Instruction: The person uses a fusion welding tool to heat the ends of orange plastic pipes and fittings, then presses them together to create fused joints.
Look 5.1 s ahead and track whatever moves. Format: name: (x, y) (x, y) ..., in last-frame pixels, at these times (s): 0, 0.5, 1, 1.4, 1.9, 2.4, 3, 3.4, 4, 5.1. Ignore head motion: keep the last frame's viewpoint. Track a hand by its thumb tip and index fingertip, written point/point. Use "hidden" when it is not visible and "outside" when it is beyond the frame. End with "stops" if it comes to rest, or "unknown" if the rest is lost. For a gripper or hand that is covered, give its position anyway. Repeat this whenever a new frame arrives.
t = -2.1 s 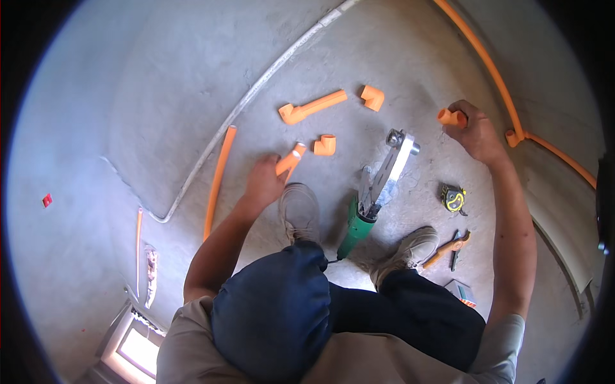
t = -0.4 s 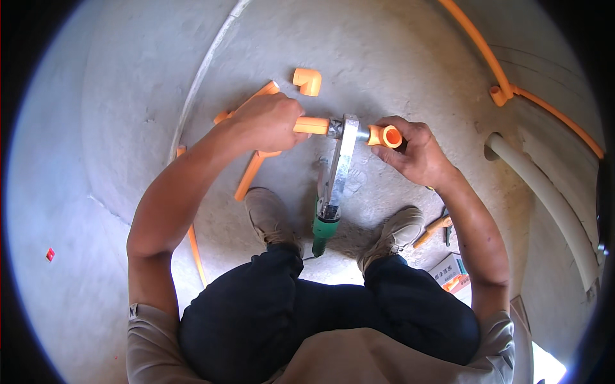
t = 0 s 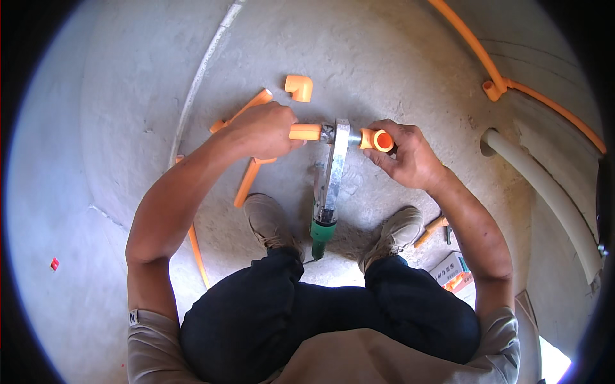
left hand: (297, 139)/(276, 140) (294, 138)/(278, 138) (294, 137)/(278, 137) (293, 136)/(280, 135) (293, 134)/(282, 133) (293, 134)/(281, 132) (291, 136)/(286, 131) (292, 134)/(285, 131) (292, 133)/(287, 129) (293, 132)/(289, 126)
right hand: (370, 150)/(370, 129) (367, 151)/(370, 130) (368, 150)/(369, 128) (367, 150)/(369, 130) (366, 149)/(367, 129) (364, 148)/(364, 129) (365, 148)/(364, 131) (361, 148)/(363, 134) (359, 147)/(361, 139) (359, 149)/(361, 132)

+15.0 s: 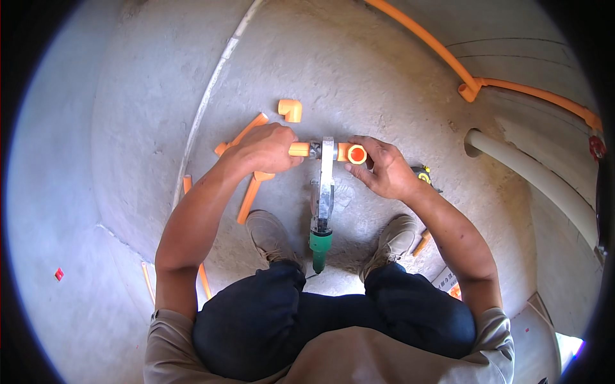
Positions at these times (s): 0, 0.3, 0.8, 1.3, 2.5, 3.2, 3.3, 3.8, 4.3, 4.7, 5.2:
short orange plastic pipe: (285, 149) (286, 148) (286, 149) (286, 149) (287, 149) (286, 149) (286, 149) (282, 151) (276, 154) (276, 215) (296, 225)
orange elbow pipe fitting: (353, 153) (354, 153) (353, 153) (354, 153) (353, 153) (352, 153) (353, 153) (353, 149) (348, 147) (355, 146) (388, 188)
left hand: (297, 159)/(283, 152) (298, 158)/(283, 153) (296, 157)/(284, 153) (296, 158)/(284, 153) (297, 160)/(283, 153) (293, 155)/(283, 153) (292, 155)/(282, 154) (288, 150)/(283, 144) (287, 165)/(269, 161) (283, 219)/(287, 210) (310, 228)/(300, 223)
right hand: (350, 165)/(353, 139) (350, 164)/(353, 139) (349, 165)/(352, 142) (349, 164)/(352, 138) (347, 164)/(348, 143) (347, 163)/(348, 142) (347, 163)/(347, 142) (344, 152)/(346, 150) (339, 151)/(338, 146) (347, 151)/(349, 147) (380, 199)/(378, 182)

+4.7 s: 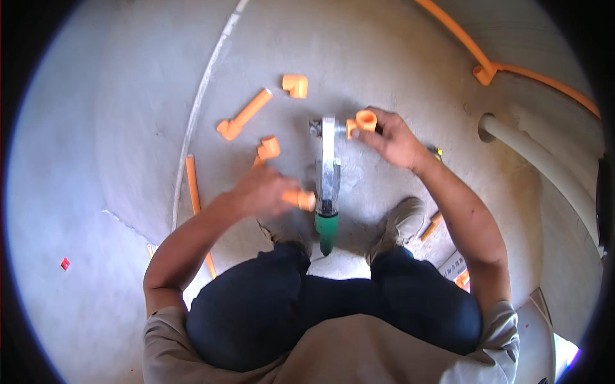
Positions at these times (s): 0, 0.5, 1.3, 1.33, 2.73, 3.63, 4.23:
short orange plastic pipe: (280, 195) (299, 206) (316, 219) (315, 219) (311, 237) (310, 234) (355, 176)
orange elbow pipe fitting: (362, 124) (396, 169) (397, 237) (396, 238) (400, 266) (393, 264) (357, 102)
left hand: (287, 200)/(291, 190) (314, 209)/(303, 204) (329, 218)/(317, 214) (329, 218)/(317, 214) (347, 227)/(319, 236) (330, 231)/(322, 229) (376, 188)/(371, 153)
right hand: (354, 129)/(355, 125) (387, 180)/(386, 162) (383, 252)/(378, 225) (382, 253)/(377, 227) (372, 279)/(389, 245) (367, 275)/(385, 245) (341, 225)/(361, 161)

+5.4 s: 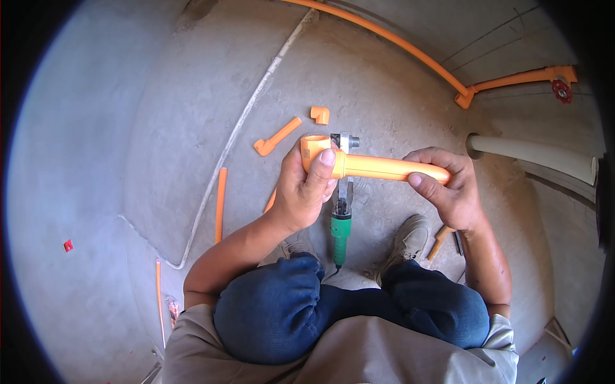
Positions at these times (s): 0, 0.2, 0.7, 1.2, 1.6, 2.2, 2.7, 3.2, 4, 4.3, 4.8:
short orange plastic pipe: (396, 169) (396, 171) (396, 174) (395, 173) (382, 157) (366, 204) (372, 171) (397, 150) (396, 155) (370, 173) (368, 200)
orange elbow pipe fitting: (320, 156) (318, 157) (320, 161) (319, 159) (319, 130) (308, 162) (312, 130) (328, 141) (327, 144) (308, 134) (313, 160)
left hand: (326, 145)/(336, 148) (329, 149)/(335, 149) (333, 158)/(333, 151) (333, 157)/(332, 149) (304, 108)/(330, 126) (252, 134)/(319, 156) (274, 101)/(324, 122) (329, 131)/(341, 132) (330, 134)/(338, 140) (267, 109)/(321, 120) (253, 145)/(324, 147)
right hand: (407, 176)/(403, 163) (406, 178)/(403, 165) (406, 183)/(403, 168) (404, 182)/(401, 168) (390, 175)/(391, 157) (376, 218)/(380, 191) (382, 187)/(386, 165) (418, 144)/(413, 145) (414, 150)/(410, 150) (383, 189)/(383, 168) (379, 218)/(381, 189)

